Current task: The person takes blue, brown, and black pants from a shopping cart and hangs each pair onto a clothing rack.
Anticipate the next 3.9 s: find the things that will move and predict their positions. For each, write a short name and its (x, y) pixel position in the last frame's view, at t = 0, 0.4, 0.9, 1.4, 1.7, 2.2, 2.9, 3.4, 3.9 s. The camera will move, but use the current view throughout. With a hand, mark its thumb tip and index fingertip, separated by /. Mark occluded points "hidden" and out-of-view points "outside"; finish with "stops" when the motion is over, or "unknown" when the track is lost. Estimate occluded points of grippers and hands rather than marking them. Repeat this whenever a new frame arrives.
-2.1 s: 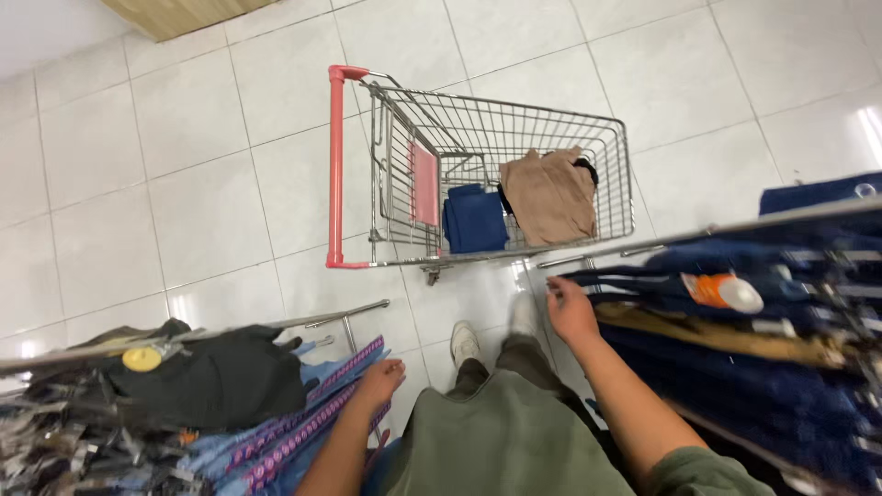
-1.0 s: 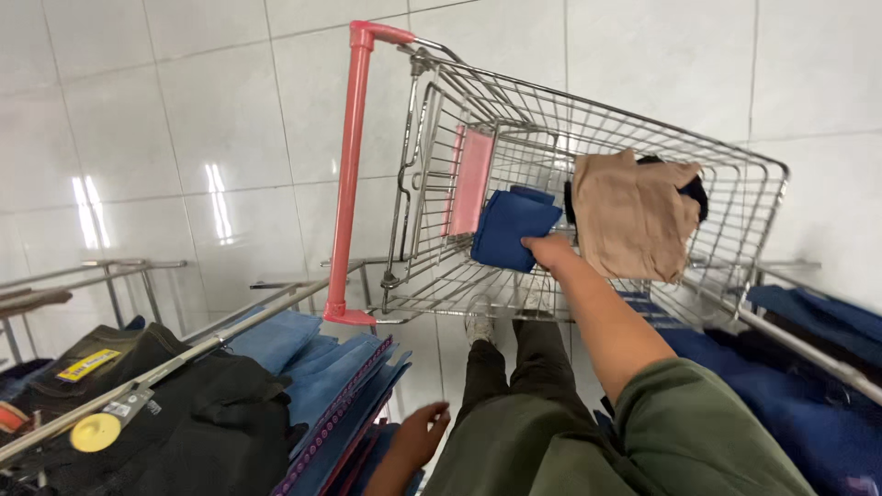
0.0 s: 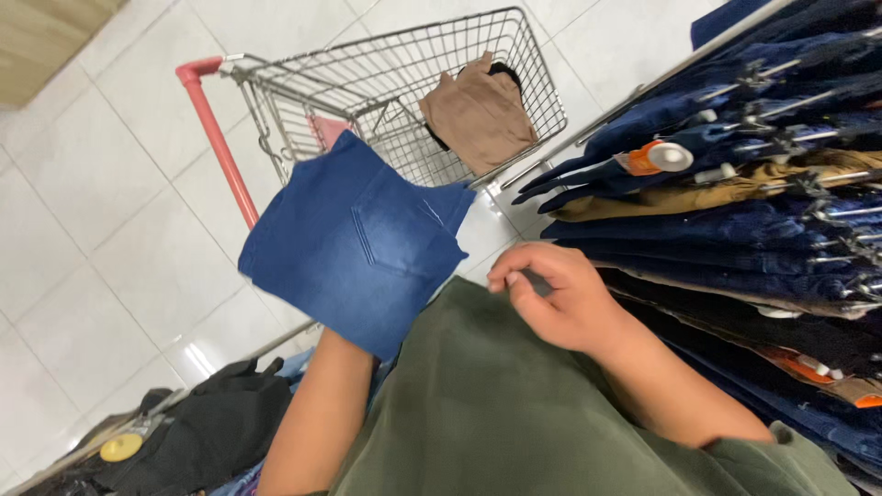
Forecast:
blue denim pants: (358, 241) (433, 255) (549, 237) (524, 263) (526, 269) (637, 309) (698, 429) outside outside
left hand: (340, 244)/(391, 205) (406, 215)/(423, 184) (435, 255)/(424, 237) (473, 278)/(478, 276) (473, 261)/(503, 254) (584, 374)/(594, 286) (639, 384)/(652, 357) outside/(720, 490) outside
right hand: (509, 277)/(490, 282) (505, 275)/(531, 197) (557, 256)/(558, 217) (600, 297)/(573, 291) (604, 281)/(596, 239) (624, 334)/(638, 326) outside/(762, 482) outside outside

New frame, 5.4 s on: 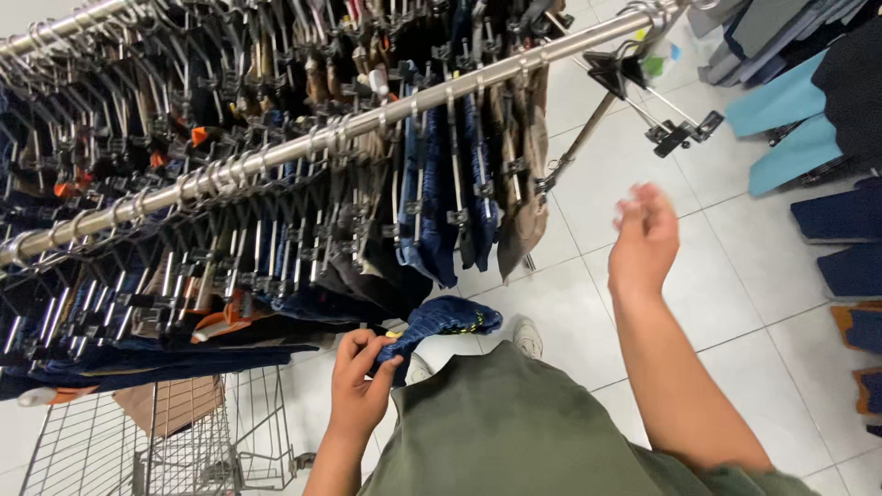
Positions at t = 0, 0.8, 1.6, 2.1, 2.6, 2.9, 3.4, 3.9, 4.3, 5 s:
blue denim pants: (438, 322) (430, 337) (424, 337) (428, 340) (408, 339) (420, 335) (401, 350) (398, 343) (395, 361) (399, 346)
metal clip hanger: (623, 85) (586, 108) (658, 148) (471, 306) (450, 303) (448, 306) (477, 308) (483, 306) (469, 298) (442, 330)
left hand: (394, 356)/(392, 341) (388, 364)/(385, 350) (373, 347)/(372, 354) (384, 359)/(381, 351) (356, 353)/(366, 349) (391, 351)/(391, 343) (411, 359)/(399, 342) (389, 362)/(384, 365) (384, 362)/(377, 361) (351, 390)/(349, 382)
right hand: (636, 204)/(641, 188) (625, 158)/(650, 151) (763, 218)/(754, 205) (591, 299)/(561, 295) (543, 274)/(523, 263) (490, 293)/(497, 263) (398, 348)/(382, 321) (402, 339)/(391, 317) (388, 344)/(377, 329) (536, 258)/(523, 254)

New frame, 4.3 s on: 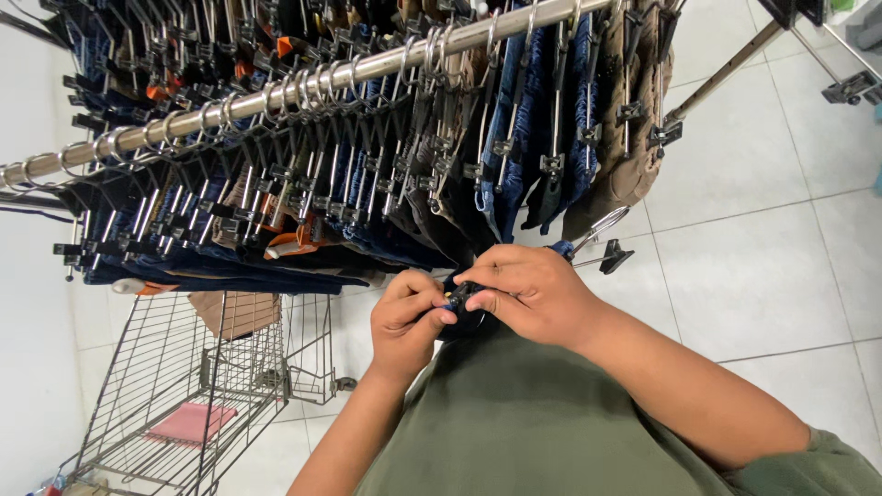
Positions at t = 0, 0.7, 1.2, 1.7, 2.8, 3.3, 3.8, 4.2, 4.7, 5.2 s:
blue denim pants: (469, 311) (472, 297) (446, 319) (476, 302) (531, 288) (531, 289) (530, 292) (551, 289) (575, 295) (588, 303)
metal clip hanger: (562, 258) (523, 287) (506, 320) (474, 258) (452, 274) (451, 275) (460, 268) (475, 257) (498, 272) (513, 292)
left hand: (456, 310)/(447, 308) (420, 332)/(417, 324) (334, 310)/(363, 310) (345, 287)/(368, 291) (504, 289)/(509, 283) (504, 292)/(510, 290) (512, 285)/(522, 273) (508, 287)/(507, 224) (531, 309)/(532, 271) (555, 325)/(554, 292)
right hand: (467, 292)/(458, 275) (630, 226)/(615, 219) (532, 306)/(522, 277) (601, 271)/(553, 263) (536, 302)/(571, 326) (514, 313)/(550, 317) (536, 299)/(554, 303) (556, 297)/(564, 257) (591, 298)/(590, 283) (611, 312)/(602, 304)

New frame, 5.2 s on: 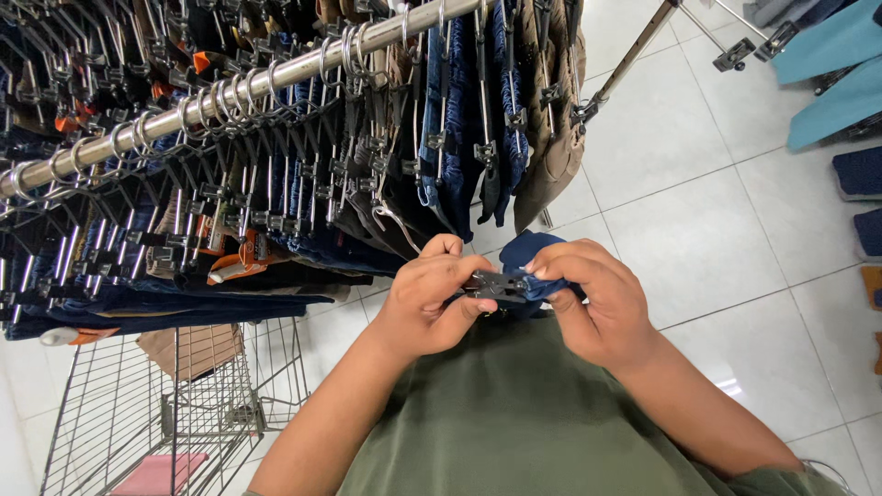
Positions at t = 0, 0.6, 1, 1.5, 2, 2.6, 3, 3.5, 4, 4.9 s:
blue denim pants: (526, 276) (528, 279) (522, 271) (522, 287) (562, 299) (622, 322) (688, 263) (647, 140) (609, 85) (575, 133)
metal clip hanger: (455, 276) (451, 275) (453, 276) (452, 278) (531, 280) (627, 297) (724, 204) (659, 60) (612, 37) (562, 75)
left hand: (498, 302)/(494, 271) (486, 304)/(488, 260) (494, 294)/(496, 269) (506, 288)/(507, 254) (494, 306)/(465, 241) (535, 302)/(520, 259) (436, 300)/(423, 291) (372, 406)/(364, 401) (446, 355)/(450, 360) (478, 367)/(479, 364)
right hand: (548, 281)/(540, 275) (527, 283)/(529, 271) (532, 279)/(533, 276) (508, 305)/(503, 253) (628, 301)/(622, 271) (702, 327)/(680, 318) (783, 266)/(780, 249) (698, 116)/(697, 105) (626, 82)/(639, 69) (586, 168)/(569, 156)

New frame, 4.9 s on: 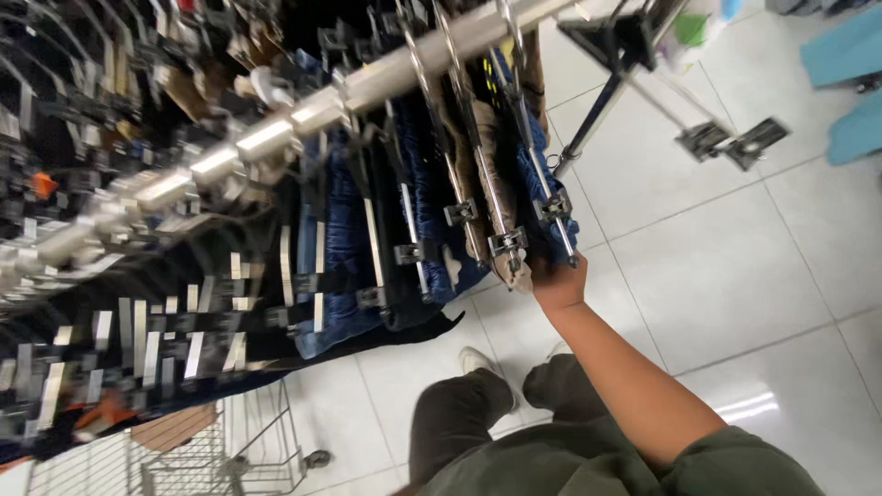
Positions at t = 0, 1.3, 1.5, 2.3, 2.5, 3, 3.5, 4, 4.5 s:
blue denim pants: (549, 193) (501, 247) (490, 263) (503, 280) (492, 263) (473, 233) (500, 259) (503, 263) (513, 287)
left hand: (461, 450)/(463, 443) (477, 272)/(497, 261) (445, 279)/(465, 260) (473, 295)/(484, 313) (470, 294)/(480, 308) (501, 324)/(491, 324) (525, 289)/(511, 268) (491, 280)/(500, 293) (503, 306)/(510, 321)
right hand: (564, 237)/(543, 219) (533, 285)/(535, 259) (524, 297)/(525, 297) (527, 276)/(524, 281) (527, 255)/(522, 258) (524, 216)/(522, 208) (549, 293)/(547, 295) (550, 278)/(544, 283) (556, 280)/(550, 281)

